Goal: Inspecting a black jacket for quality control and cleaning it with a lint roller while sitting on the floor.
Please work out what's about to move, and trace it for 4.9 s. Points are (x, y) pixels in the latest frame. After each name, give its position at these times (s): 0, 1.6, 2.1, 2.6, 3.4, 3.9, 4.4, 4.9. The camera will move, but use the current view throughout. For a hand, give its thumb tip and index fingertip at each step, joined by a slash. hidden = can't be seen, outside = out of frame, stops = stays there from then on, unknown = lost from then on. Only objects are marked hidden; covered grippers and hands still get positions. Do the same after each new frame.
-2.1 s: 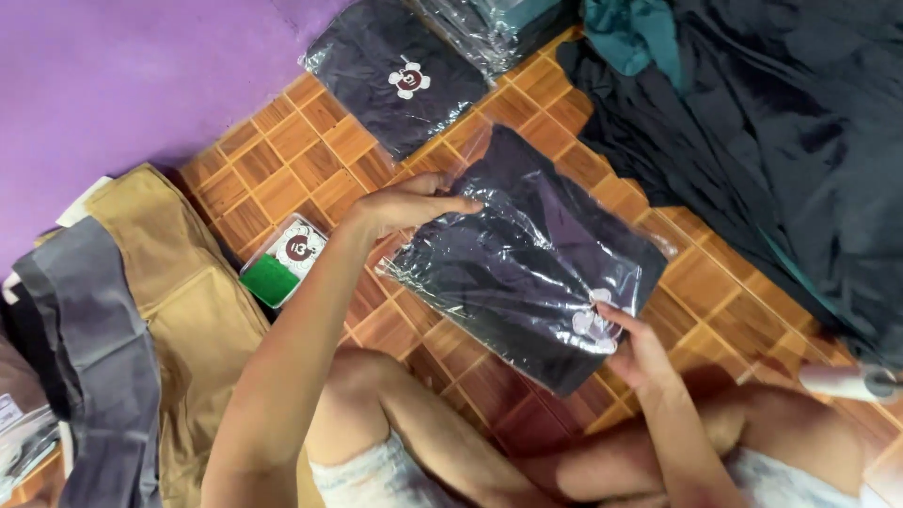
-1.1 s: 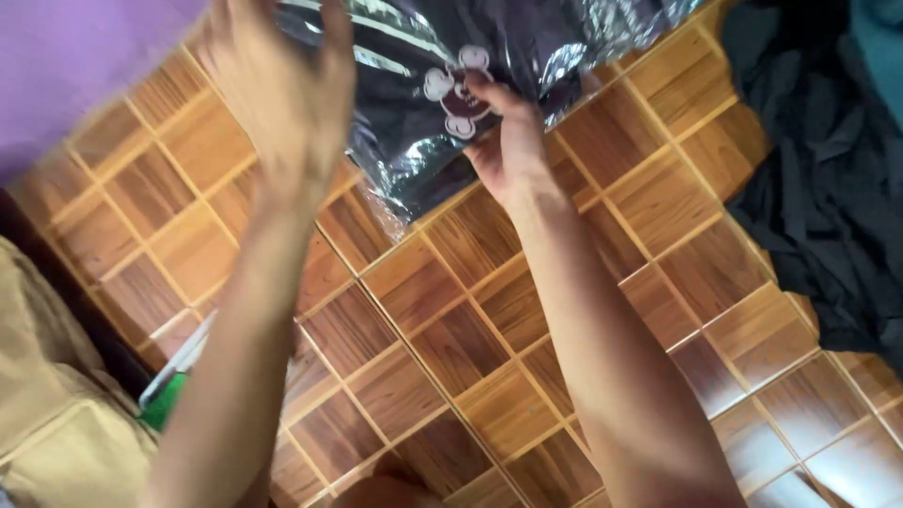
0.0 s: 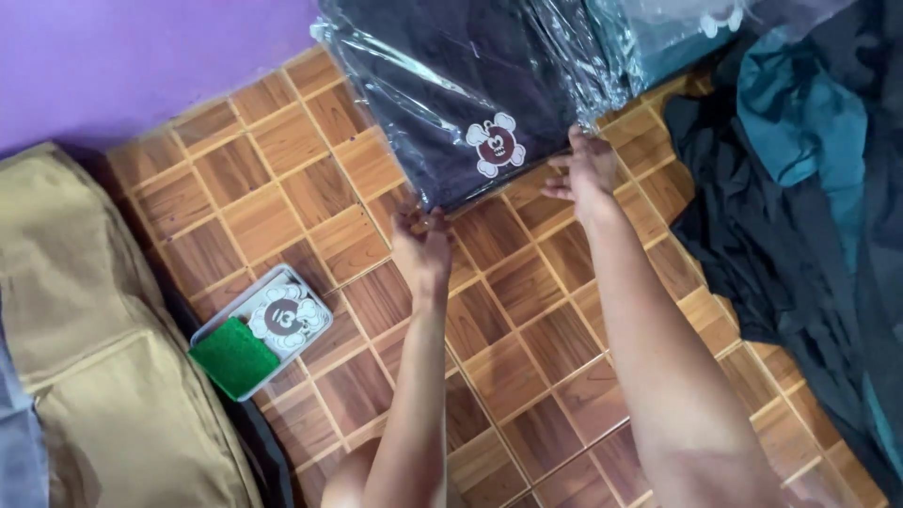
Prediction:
black jacket in clear plastic bag: (454, 92) (441, 67) stops
left hand: (435, 206)/(416, 201) outside outside outside (648, 496)/(651, 489) (641, 488)/(653, 479) (645, 489)/(657, 482) (644, 481)/(651, 478)
right hand: (572, 125)/(574, 137) outside outside outside outside (880, 375)/(878, 370) outside outside

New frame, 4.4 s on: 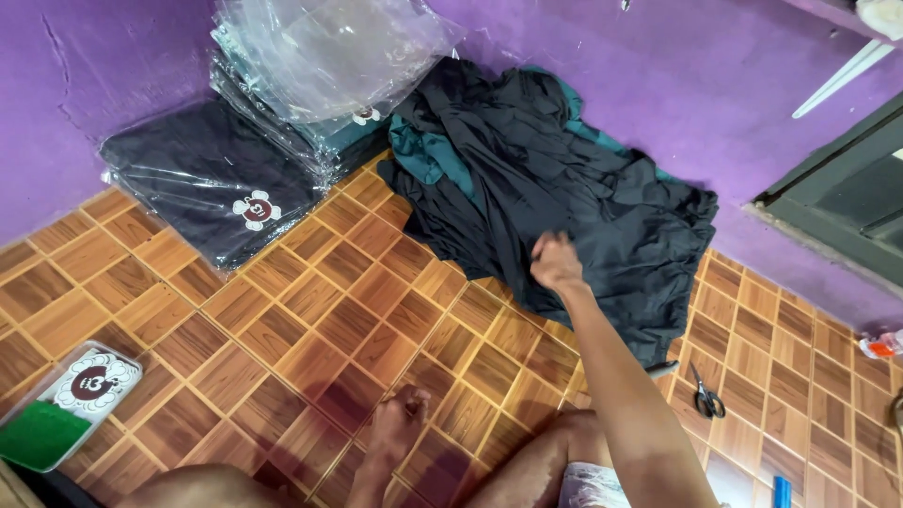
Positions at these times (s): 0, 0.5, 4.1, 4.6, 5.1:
black jacket: (564, 212) (571, 201) (459, 408) (415, 471) (426, 440)
left hand: (421, 405)/(428, 397) (423, 403)/(429, 399) outside outside outside
right hand: (538, 263)/(533, 258) (521, 213)/(564, 184) unknown

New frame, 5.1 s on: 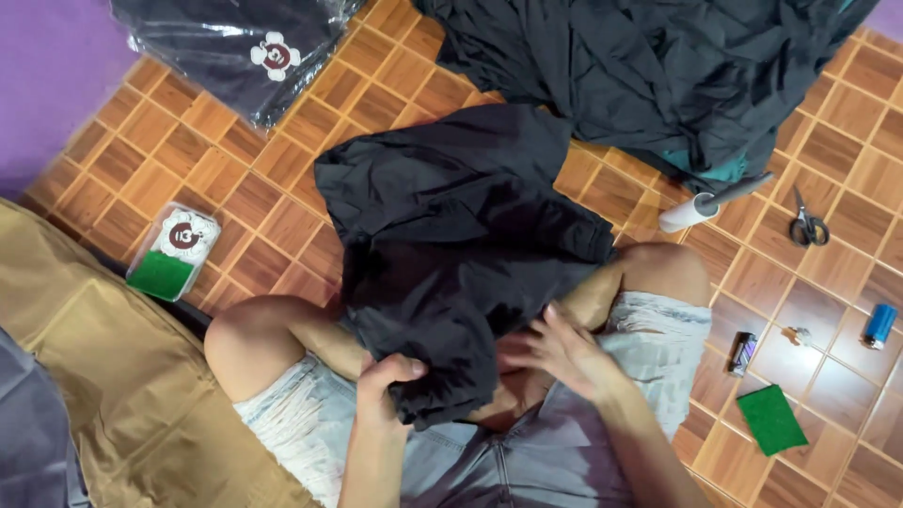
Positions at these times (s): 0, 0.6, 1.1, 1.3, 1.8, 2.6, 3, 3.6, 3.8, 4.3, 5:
black jacket: (451, 247) (443, 212) (486, 294) (488, 290) (478, 307) (483, 285) (478, 271) (468, 229) (472, 227) (469, 222) (461, 205)
left hand: (418, 369)/(420, 348) (277, 309)/(273, 281) (339, 404)/(314, 392) (328, 405)/(309, 399) (324, 440)/(300, 427) (392, 257)/(339, 265) (363, 181)/(339, 198) (343, 130)/(315, 140) (364, 155)/(337, 162) (428, 218)/(408, 179) (403, 311)/(392, 208)
right hand: (545, 310)/(516, 309) (570, 220)/(569, 206) (659, 302)/(682, 307) (690, 301)/(692, 332) (664, 375)/(708, 394) (525, 221)/(581, 215) (569, 158)/(580, 147) (556, 130)/(567, 137) (551, 142)/(564, 136) (506, 179)/(522, 145) (522, 290)/(511, 191)

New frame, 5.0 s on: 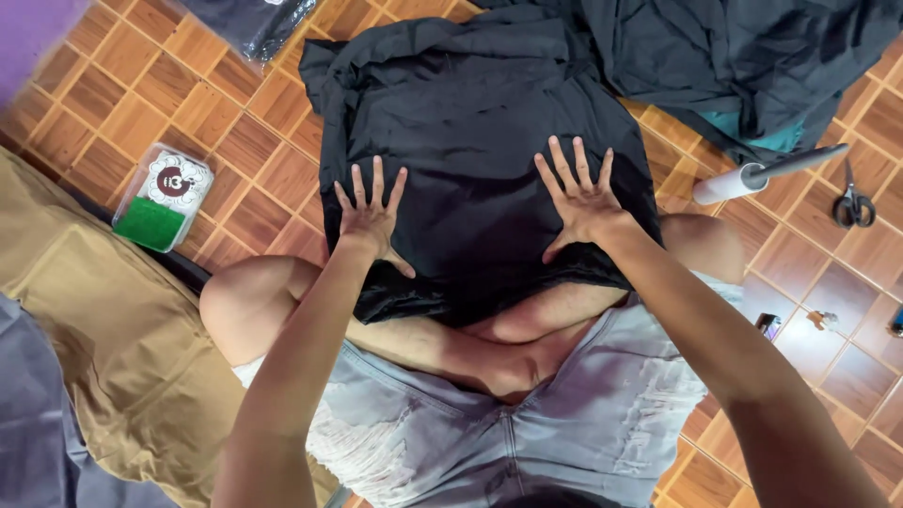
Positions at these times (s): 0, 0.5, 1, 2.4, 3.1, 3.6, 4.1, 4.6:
black jacket: (480, 169) (473, 171) (473, 171) (473, 171) (473, 171) (473, 171) (486, 175) (489, 187)
lint roller with gray handle: (758, 175) (758, 175) (758, 175) (539, 189) (581, 132) (741, 132) (778, 216) (780, 213)
left hand: (411, 281)/(403, 168) (418, 286)/(408, 179) (434, 261)/(402, 161) (417, 275)/(405, 175) (417, 274)/(405, 175) (411, 270)/(403, 175) (424, 321)/(411, 298) (347, 271)/(348, 264)
right hand: (540, 264)/(536, 156) (572, 257)/(546, 167) (748, 134)/(780, 128) (564, 209)/(552, 193) (603, 169)/(597, 148) (776, 163)/(771, 146) (772, 212)/(826, 174) (581, 272)/(572, 242)

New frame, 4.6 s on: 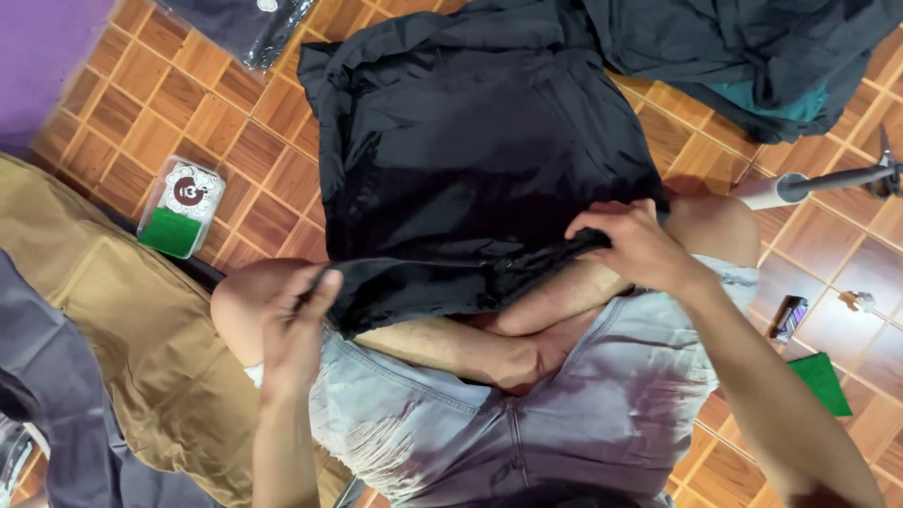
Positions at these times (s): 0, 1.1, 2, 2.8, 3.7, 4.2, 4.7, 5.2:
black jacket: (480, 176) (500, 236) (498, 218) (498, 222) (499, 222) (502, 226) (497, 220) (491, 207)
left hand: (339, 269)/(341, 262) (341, 337)/(346, 325) (521, 290)/(528, 279) (466, 292)/(469, 312) (429, 306)/(412, 334) (439, 328)/(441, 322) (384, 321)/(388, 322) (385, 323)/(384, 338)
right hand: (580, 258)/(569, 228) (561, 312)/(558, 309) (544, 300)/(537, 282) (552, 283)/(541, 282) (604, 247)/(596, 244) (490, 305)/(488, 306) (574, 235)/(578, 252) (598, 223)/(590, 240)

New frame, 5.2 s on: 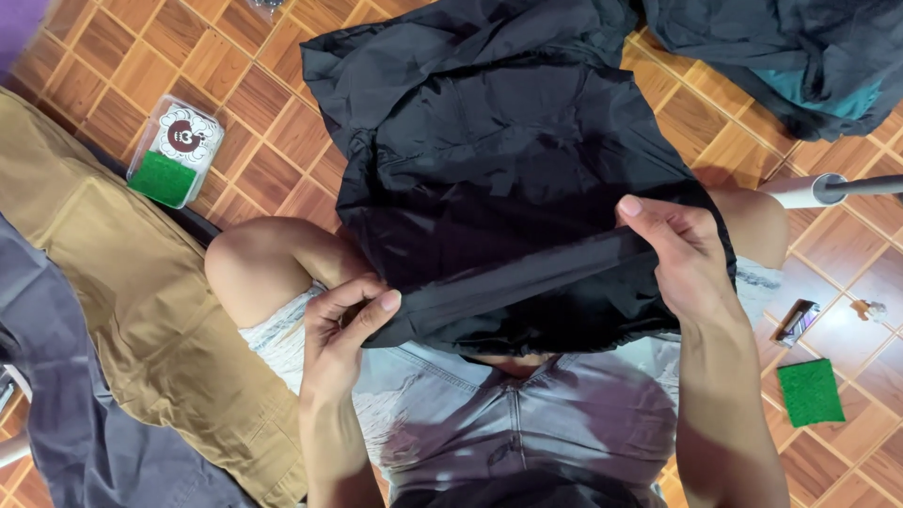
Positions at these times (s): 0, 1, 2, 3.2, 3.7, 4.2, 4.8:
black jacket: (515, 183) (521, 182) (528, 179) stops
left hand: (393, 297)/(390, 312) (399, 281)/(395, 241) (360, 262)/(361, 259) (304, 256)/(315, 244) (275, 260)/(285, 247) (332, 315)/(380, 304) (478, 311)/(493, 339)
right hand: (628, 212)/(617, 228) (489, 369)/(479, 392) (581, 298)/(582, 331) (620, 294)/(611, 317) (691, 304)/(667, 331) (686, 306)/(650, 328) (685, 309)/(658, 328)

